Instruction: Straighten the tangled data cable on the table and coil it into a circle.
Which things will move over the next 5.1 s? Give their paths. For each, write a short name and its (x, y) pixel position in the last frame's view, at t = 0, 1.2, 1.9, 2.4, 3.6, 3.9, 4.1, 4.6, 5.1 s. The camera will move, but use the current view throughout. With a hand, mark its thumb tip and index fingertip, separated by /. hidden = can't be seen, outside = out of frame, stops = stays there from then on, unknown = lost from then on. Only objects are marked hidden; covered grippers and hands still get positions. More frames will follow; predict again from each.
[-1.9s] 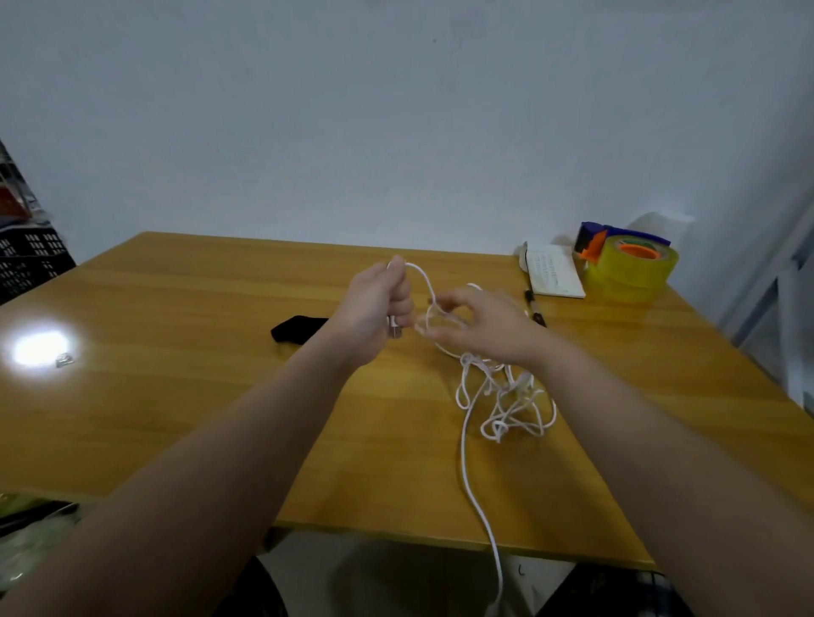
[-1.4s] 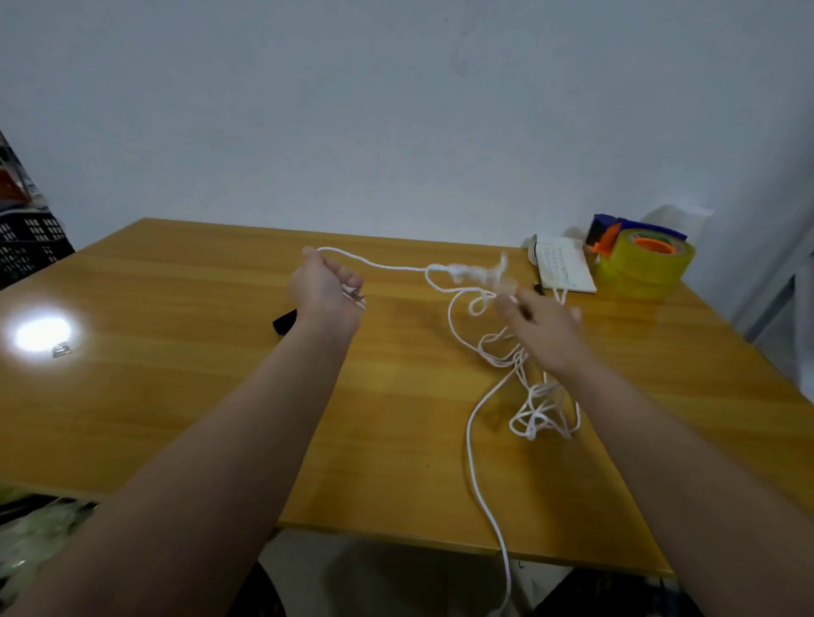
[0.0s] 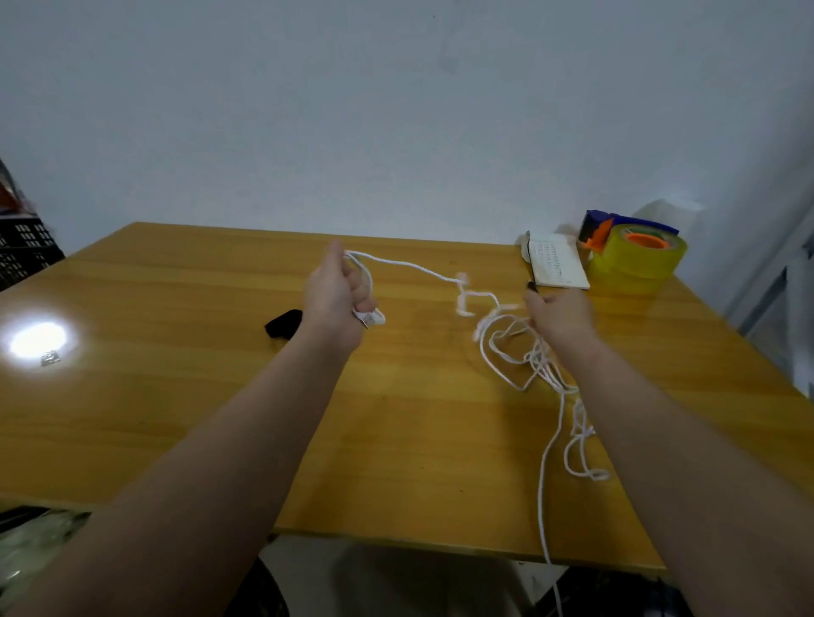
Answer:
white USB data cable: (515, 341) (475, 347) (499, 356) (489, 376) (505, 356) (489, 354) (496, 336) (480, 350) (471, 360)
left hand: (340, 242)/(338, 274) (422, 268)/(409, 295) (383, 234)/(379, 262) (412, 228)/(415, 244) (465, 287)/(451, 314) (446, 282)/(437, 308) (403, 307)/(384, 326) (371, 261)/(377, 282) (405, 255)/(406, 276)
right hand: (527, 290)/(532, 322) (438, 306)/(445, 313) (460, 311)/(451, 312) (456, 340)/(431, 321) (468, 311)/(456, 293) (463, 279)/(477, 283) (504, 235)/(514, 247) (435, 309)/(448, 328) (427, 289)/(420, 299)

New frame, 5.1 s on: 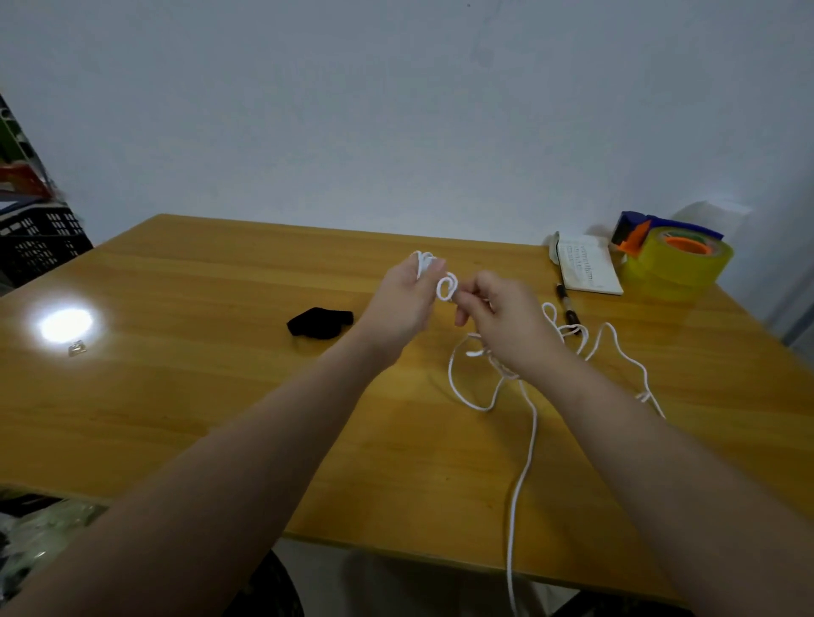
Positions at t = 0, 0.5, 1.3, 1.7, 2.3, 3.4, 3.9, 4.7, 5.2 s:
white USB data cable: (502, 369) (513, 358) (516, 360) (504, 346) (533, 346) (504, 356) (506, 365) (530, 360) (498, 353)
left hand: (436, 256)/(437, 279) (426, 272)/(425, 304) (447, 227)/(427, 270) (429, 223)/(437, 254) (488, 229)/(507, 250) (426, 248)/(448, 246) (437, 252)/(453, 266) (480, 254)/(456, 299) (480, 249)/(458, 286)
right hand: (457, 293)/(450, 303) (476, 277)/(485, 303) (484, 297)/(489, 301) (469, 342)/(466, 335) (453, 325)/(468, 349) (455, 308)/(491, 337) (447, 356)/(475, 363) (482, 320)/(474, 288) (484, 315)/(497, 316)

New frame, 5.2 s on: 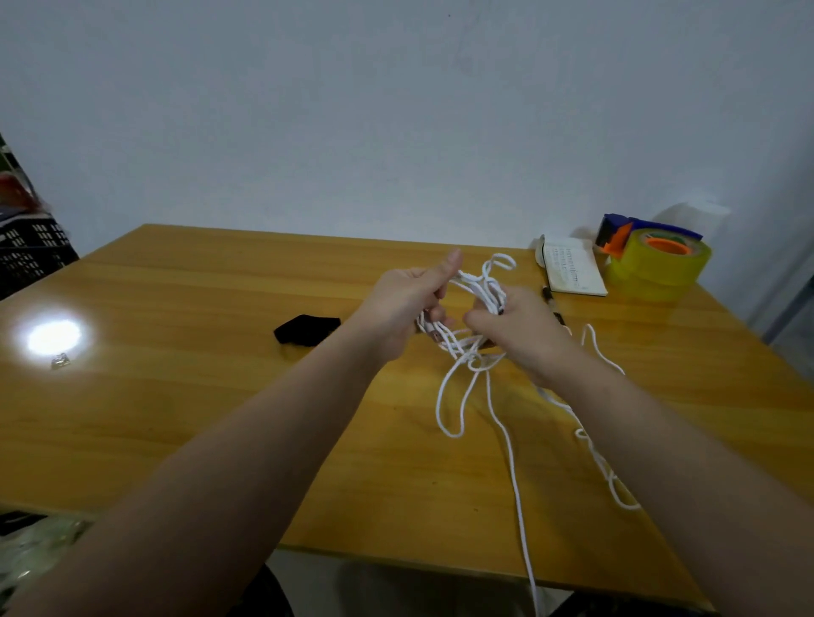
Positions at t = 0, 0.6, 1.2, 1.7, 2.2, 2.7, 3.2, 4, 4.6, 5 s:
white USB data cable: (481, 356) (526, 357) (507, 375) (511, 392) (512, 381) (513, 401) (543, 384) (505, 387) (498, 378) (516, 365)
left hand: (461, 254)/(440, 291) (452, 279)/(413, 305) (411, 292)/(384, 320) (389, 238)/(384, 268) (408, 244)/(424, 252) (395, 260)/(399, 267) (386, 276)/(381, 292) (440, 260)/(445, 268) (472, 312)/(464, 323) (442, 315)/(424, 325)
right hand: (467, 318)/(479, 319) (503, 278)/(498, 303) (533, 259)/(527, 252) (481, 310)/(510, 342) (459, 344)/(458, 354) (449, 362)/(447, 358) (522, 288)/(507, 326) (430, 326)/(419, 322) (460, 338)/(467, 311) (486, 298)/(472, 294)

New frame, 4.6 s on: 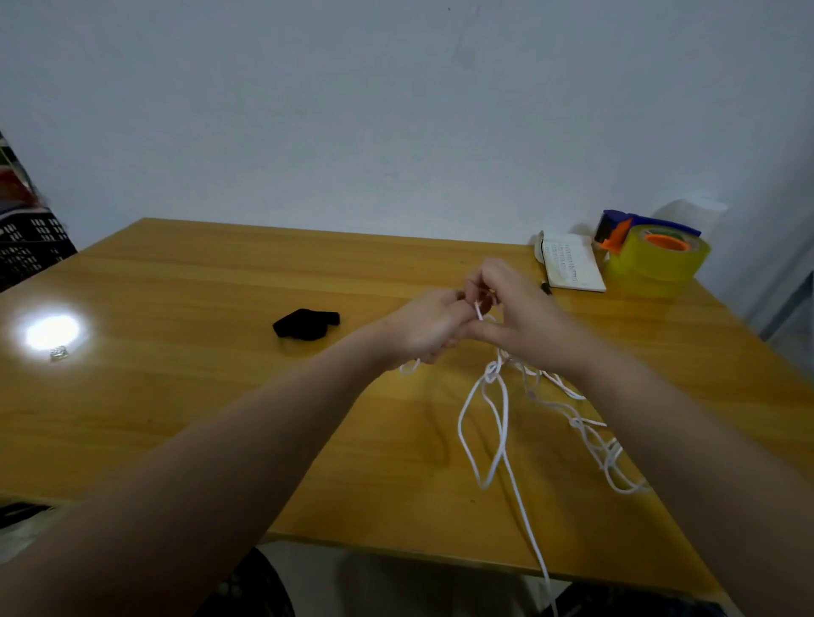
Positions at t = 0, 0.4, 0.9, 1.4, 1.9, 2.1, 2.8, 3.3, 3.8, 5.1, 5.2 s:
white USB data cable: (496, 371) (514, 359) (488, 354) (510, 338) (499, 376) (491, 376) (468, 386) (484, 378) (487, 387) (484, 376) (482, 378)
left hand: (471, 305)/(462, 317) (440, 309)/(422, 318) (415, 254)/(420, 280) (429, 249)/(434, 245) (448, 273)/(451, 298) (467, 294)/(451, 313) (455, 280)/(446, 303) (424, 295)/(421, 314) (440, 289)/(435, 316) (432, 281)/(422, 295) (438, 283)/(426, 298)
right hand: (458, 332)/(465, 304) (485, 292)/(470, 288) (478, 325)/(490, 335) (460, 393)/(455, 377) (450, 322)/(442, 325) (457, 316)/(450, 336) (448, 331)/(454, 334) (491, 256)/(505, 262) (446, 339)/(444, 341) (435, 337)/(431, 273) (441, 331)/(442, 270)

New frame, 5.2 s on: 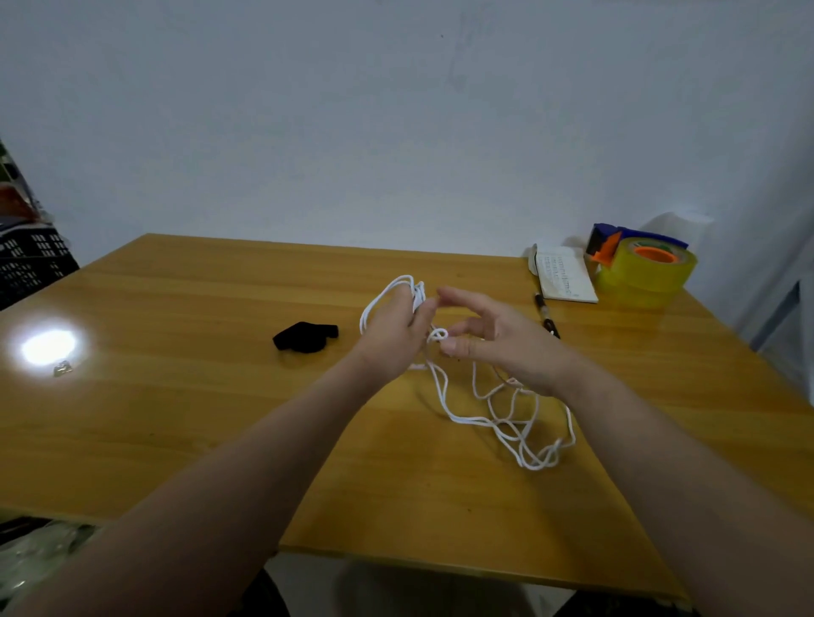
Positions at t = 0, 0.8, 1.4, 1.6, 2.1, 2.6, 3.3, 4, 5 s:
white USB data cable: (477, 388) (499, 378) (501, 389) (501, 388) (506, 384) (485, 380) (471, 369) (470, 383) (493, 404)
left hand: (433, 296)/(422, 311) (457, 335)/(447, 339) (454, 326)/(447, 330) (455, 317)/(450, 324) (460, 322)/(462, 325) (442, 289)/(450, 292) (409, 262)/(418, 279) (441, 261)/(453, 289) (490, 287)/(474, 318)
right hand: (437, 343)/(437, 284) (473, 319)/(472, 328) (462, 334)/(451, 323) (457, 330)/(460, 330) (466, 332)/(462, 344) (496, 325)/(489, 346) (466, 302)/(456, 316) (429, 306)/(419, 304) (471, 266)/(477, 288)

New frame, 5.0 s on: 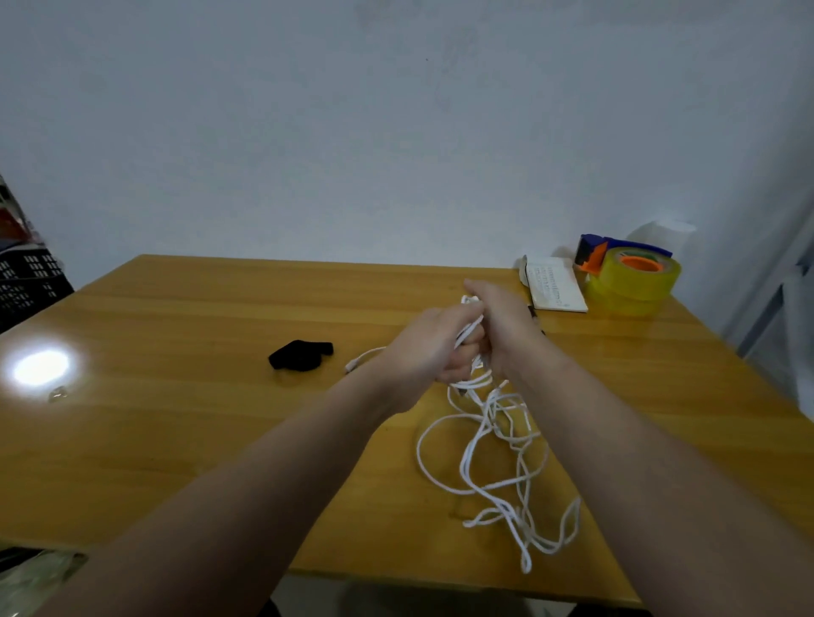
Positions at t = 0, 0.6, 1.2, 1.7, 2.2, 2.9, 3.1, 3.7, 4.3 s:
white USB data cable: (486, 420) (495, 417) (452, 372) (481, 365) (452, 373) (482, 366) (486, 368) (459, 367) (485, 394)
left hand: (479, 305)/(463, 336) (464, 292)/(437, 329) (371, 257)/(362, 292) (362, 241)/(350, 276) (417, 268)/(429, 276) (434, 300)/(437, 312) (416, 293)/(428, 300) (415, 279)/(436, 285) (471, 287)/(486, 354)
right hand: (461, 283)/(467, 305) (443, 287)/(442, 315) (462, 320)/(453, 334) (475, 334)/(481, 328) (448, 391)/(451, 384) (498, 313)/(500, 326) (502, 336)/(487, 338) (441, 369)/(459, 376) (427, 354)/(461, 355)

